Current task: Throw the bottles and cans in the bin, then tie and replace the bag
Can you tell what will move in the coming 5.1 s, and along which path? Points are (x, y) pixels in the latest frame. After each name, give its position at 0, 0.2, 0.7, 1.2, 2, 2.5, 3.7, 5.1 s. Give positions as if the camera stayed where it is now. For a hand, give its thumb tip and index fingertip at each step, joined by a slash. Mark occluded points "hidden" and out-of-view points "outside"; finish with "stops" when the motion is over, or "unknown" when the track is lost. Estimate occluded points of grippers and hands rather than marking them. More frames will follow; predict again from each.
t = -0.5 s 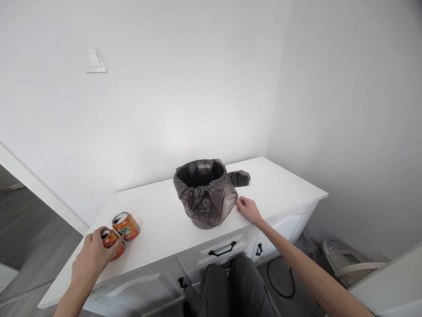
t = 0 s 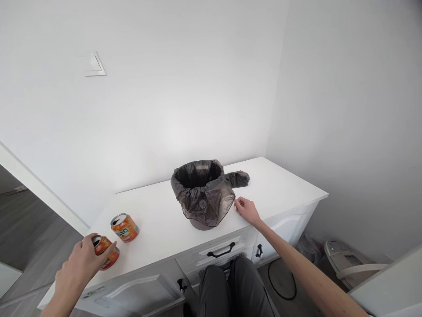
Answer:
orange soda can: (106, 251) (108, 247) (96, 220) (162, 174) hidden hidden hidden hidden
orange soda can: (125, 228) (125, 228) (125, 228) (125, 228) (129, 223) (132, 203) (198, 184) (198, 184)
left hand: (117, 237)/(100, 238) (118, 234)/(98, 234) (115, 215)/(77, 209) (161, 183)/(140, 165) (135, 219)/(127, 212) (133, 202)/(117, 192) (161, 223)/(157, 215) (162, 228)/(159, 220)
right hand: (235, 199)/(236, 207) (235, 199)/(236, 207) (236, 199)/(237, 207) (235, 199)/(236, 207) (236, 200)/(237, 208) (235, 201)/(237, 209) (235, 201)/(237, 209) (230, 169)/(228, 167)

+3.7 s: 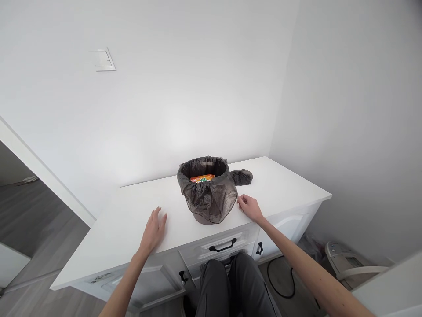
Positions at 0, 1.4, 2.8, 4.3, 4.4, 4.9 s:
black trash bag with rubbish: (207, 189) (211, 185) (202, 177) (197, 174) (197, 172) (196, 179)
left hand: (166, 215)/(162, 207) (166, 221)/(163, 213) (160, 175)/(154, 177) (179, 172)/(180, 168) (175, 162)/(177, 160) (152, 154)/(158, 165)
right hand: (238, 197)/(239, 205) (237, 163)/(234, 162) (248, 160)/(249, 164) (223, 173)/(220, 172) (223, 157)/(217, 160) (224, 139)/(220, 148)

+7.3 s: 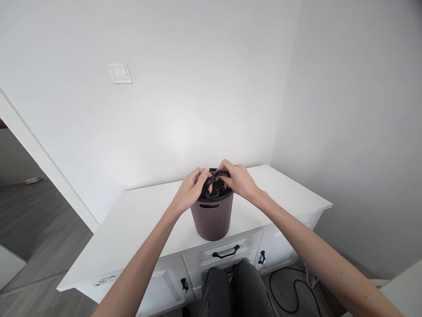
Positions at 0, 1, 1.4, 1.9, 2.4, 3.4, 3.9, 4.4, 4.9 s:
black trash bag with rubbish: (214, 186) (208, 184) (213, 183) (212, 185) (209, 182) (270, 183) (269, 193) stops
small mauve waste bin: (212, 212) (212, 212) (212, 212) (212, 212) (212, 212) (202, 196) (197, 190) (198, 190) (194, 190)
left hand: (210, 169)/(210, 181) (200, 166)/(197, 174) (199, 157)/(195, 167) (195, 158)/(192, 168) (203, 161)/(201, 158) (206, 199)/(201, 188) (201, 193)/(197, 183) stops
right hand: (219, 176)/(218, 174) (227, 186)/(224, 192) (241, 195)/(249, 201) (240, 188)/(247, 191) (212, 174)/(217, 179) (290, 177)/(295, 180) (287, 191)/(291, 191) (277, 188)/(278, 180) (226, 202)/(228, 197)

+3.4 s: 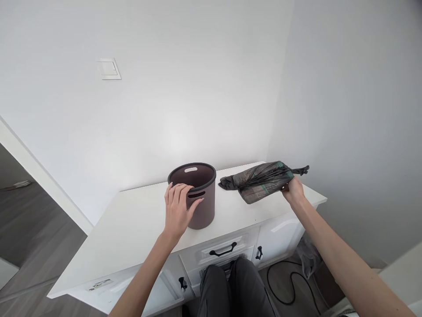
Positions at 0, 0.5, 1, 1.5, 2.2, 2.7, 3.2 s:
black trash bag with rubbish: (265, 180) (265, 190) stops
spare black trash bag: (229, 182) (229, 182) (229, 182) (229, 182) (224, 192) (221, 247) (212, 256)
small mauve waste bin: (195, 196) (191, 190) (191, 189) (186, 190) (183, 195) (183, 198) (183, 198)
left hand: (200, 199)/(194, 188) (195, 193)/(190, 182) (195, 193)/(191, 181) (194, 194)/(189, 183) (193, 197)/(187, 184) (219, 234)/(204, 205) (200, 226)/(195, 215)
right hand: (285, 174)/(289, 176) (283, 188)/(287, 187) (272, 185)/(273, 177) (222, 200)/(224, 196) (223, 209)/(222, 201) (249, 220)/(240, 213) (246, 218)/(239, 211)

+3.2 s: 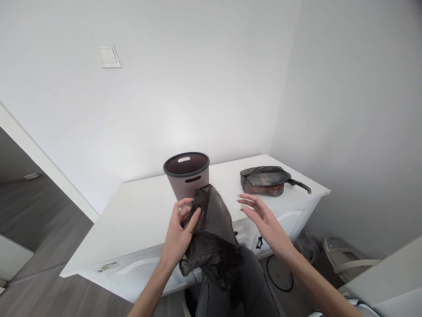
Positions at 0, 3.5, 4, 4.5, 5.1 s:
spare black trash bag: (211, 236) (171, 157) (174, 162) (174, 165) (185, 168)
left hand: (201, 212)/(196, 202) (158, 155)/(161, 150) (153, 156)/(155, 152) (147, 155)/(150, 150) unknown
right hand: (246, 204)/(240, 199) (176, 172)/(176, 168) (172, 161)/(173, 165) (174, 171)/(174, 169) (196, 147)/(195, 163)

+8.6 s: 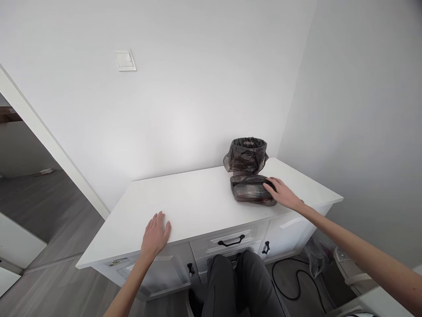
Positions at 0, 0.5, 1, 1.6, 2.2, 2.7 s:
black trash bag with rubbish: (254, 190) (217, 200) (214, 200) (221, 198) (221, 197) (221, 203)
left hand: (168, 223)/(165, 216) (186, 227)/(189, 220) (210, 231)/(216, 221) (203, 218)/(214, 213) (206, 212)/(210, 212) (195, 201)/(194, 201)
right hand: (266, 184)/(265, 179) (249, 206)/(243, 202) (228, 226)/(221, 218) (228, 223)/(228, 222) (222, 223)/(222, 219) (245, 215)/(246, 221)

